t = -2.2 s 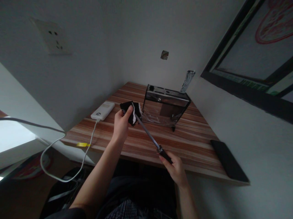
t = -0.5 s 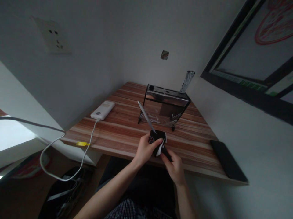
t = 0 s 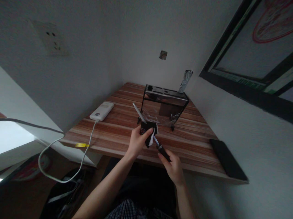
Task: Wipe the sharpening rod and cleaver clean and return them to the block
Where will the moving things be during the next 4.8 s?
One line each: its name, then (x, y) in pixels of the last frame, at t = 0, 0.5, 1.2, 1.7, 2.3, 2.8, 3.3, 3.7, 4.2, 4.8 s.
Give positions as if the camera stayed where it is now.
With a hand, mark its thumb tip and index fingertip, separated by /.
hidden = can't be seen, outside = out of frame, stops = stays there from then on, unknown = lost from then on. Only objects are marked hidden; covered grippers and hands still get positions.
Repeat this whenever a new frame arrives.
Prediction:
sharpening rod with black handle: (154, 138) (151, 137) (148, 138) (153, 137) (154, 130) (150, 127) (153, 137) (151, 137) (151, 138) (155, 127)
black and white cloth: (149, 132) (135, 116) (126, 111) (142, 122) (160, 141) (156, 139) (142, 122) (131, 112) (130, 111) (160, 138)
left hand: (153, 128)/(150, 132) (137, 111)/(136, 115) (126, 104)/(129, 108) (143, 117)/(143, 121) (165, 143)/(161, 142) (159, 136)/(156, 139) (144, 118)/(143, 121) (132, 107)/(131, 111) (131, 106)/(132, 109) (163, 136)/(160, 140)

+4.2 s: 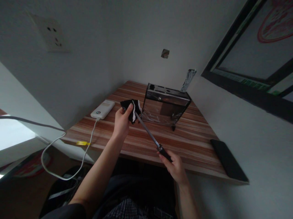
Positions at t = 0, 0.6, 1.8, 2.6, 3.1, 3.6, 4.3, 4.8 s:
sharpening rod with black handle: (152, 137) (156, 126) (154, 137) (154, 138) (156, 135) (157, 129) (151, 125) (153, 136)
black and white cloth: (132, 109) (161, 138) (146, 124) (133, 109) (150, 124) (162, 140) (156, 136) (143, 121)
left hand: (133, 104)/(134, 108) (165, 136)/(161, 139) (148, 119)/(146, 123) (133, 103)/(134, 108) (152, 120)/(152, 124) (167, 140)/(162, 143) (159, 133)/(156, 136) (145, 117)/(144, 121)

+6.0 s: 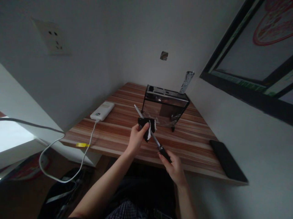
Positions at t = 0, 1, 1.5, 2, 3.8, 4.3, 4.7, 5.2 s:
sharpening rod with black handle: (154, 137) (151, 131) (151, 139) (148, 140) (223, 34) (197, 43) (189, 52) (193, 54)
black and white cloth: (148, 128) (157, 141) (144, 129) (125, 113) (148, 136) stops
left hand: (149, 123)/(148, 128) (161, 139)/(157, 142) (146, 125)/(145, 129) (125, 107)/(125, 110) (146, 134)/(147, 131) stops
right hand: (160, 155)/(157, 153) (159, 155)/(157, 152) (158, 155)/(155, 153) (157, 157)/(154, 155) (256, 1)/(266, 1) (208, 4)/(215, 9) (202, 16)/(207, 22) (206, 22)/(212, 28)

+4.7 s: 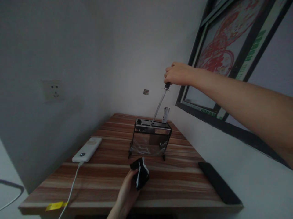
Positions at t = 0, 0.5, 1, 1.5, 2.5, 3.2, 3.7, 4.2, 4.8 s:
sharpening rod with black handle: (163, 97) (166, 98) (163, 98) (160, 104) (154, 119) (153, 122) (153, 123) (154, 122) (155, 120)
right hand: (166, 80)/(169, 82) (169, 83)/(173, 85) (167, 83)/(170, 84) (163, 91)/(165, 93) (154, 114)/(157, 116) (153, 118)/(155, 120) (154, 118)/(155, 119) (154, 114)/(154, 116) (158, 144)/(155, 142)

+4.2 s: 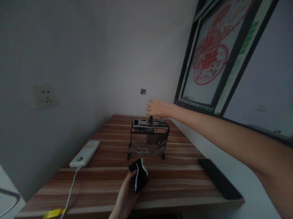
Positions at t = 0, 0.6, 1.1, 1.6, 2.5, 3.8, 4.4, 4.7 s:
black and white cloth: (140, 174) (139, 171) (145, 177) (159, 173) (156, 171) stops
cleaver with marbled handle: (158, 136) (158, 136) (158, 136) (158, 136) (160, 135) hidden (165, 91) (171, 75)
left hand: (137, 173)/(138, 166) (135, 169)/(135, 162) (142, 172)/(139, 159) (157, 166)/(156, 151) (167, 118)/(168, 121) unknown
right hand: (151, 113)/(151, 115) (155, 144)/(151, 142) (153, 169)/(151, 165) (165, 171)/(163, 163) (163, 169)/(163, 166) (162, 168)/(160, 166) (163, 168)/(162, 168) (163, 168)/(162, 169)

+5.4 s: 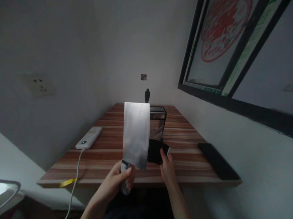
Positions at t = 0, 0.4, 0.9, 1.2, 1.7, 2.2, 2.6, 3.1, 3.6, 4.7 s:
black and white cloth: (157, 151) (163, 147) (172, 149) (155, 149) (148, 151) (143, 153) (142, 157) (144, 153) (153, 137) (148, 144)
cleaver with marbled handle: (136, 140) (141, 141) (146, 148) (146, 145) (151, 135) (151, 136) (153, 138) (153, 137) (145, 151) (155, 135)
left hand: (132, 167)/(127, 176) (133, 167)/(129, 175) (139, 173)/(136, 180) (141, 168)/(137, 176) (139, 162)/(136, 168) (139, 166)/(133, 171) (138, 171)/(137, 170) (138, 169)/(137, 168) (142, 166)/(139, 167) (141, 167)/(138, 167)
right hand: (162, 149)/(160, 145) (158, 152)/(162, 142) (175, 151)/(183, 148) (163, 156)/(160, 149) (144, 162)/(138, 154) (141, 167)/(131, 156) (140, 170)/(128, 160) (140, 166)/(132, 153) (148, 148)/(143, 136) (142, 156)/(136, 143)

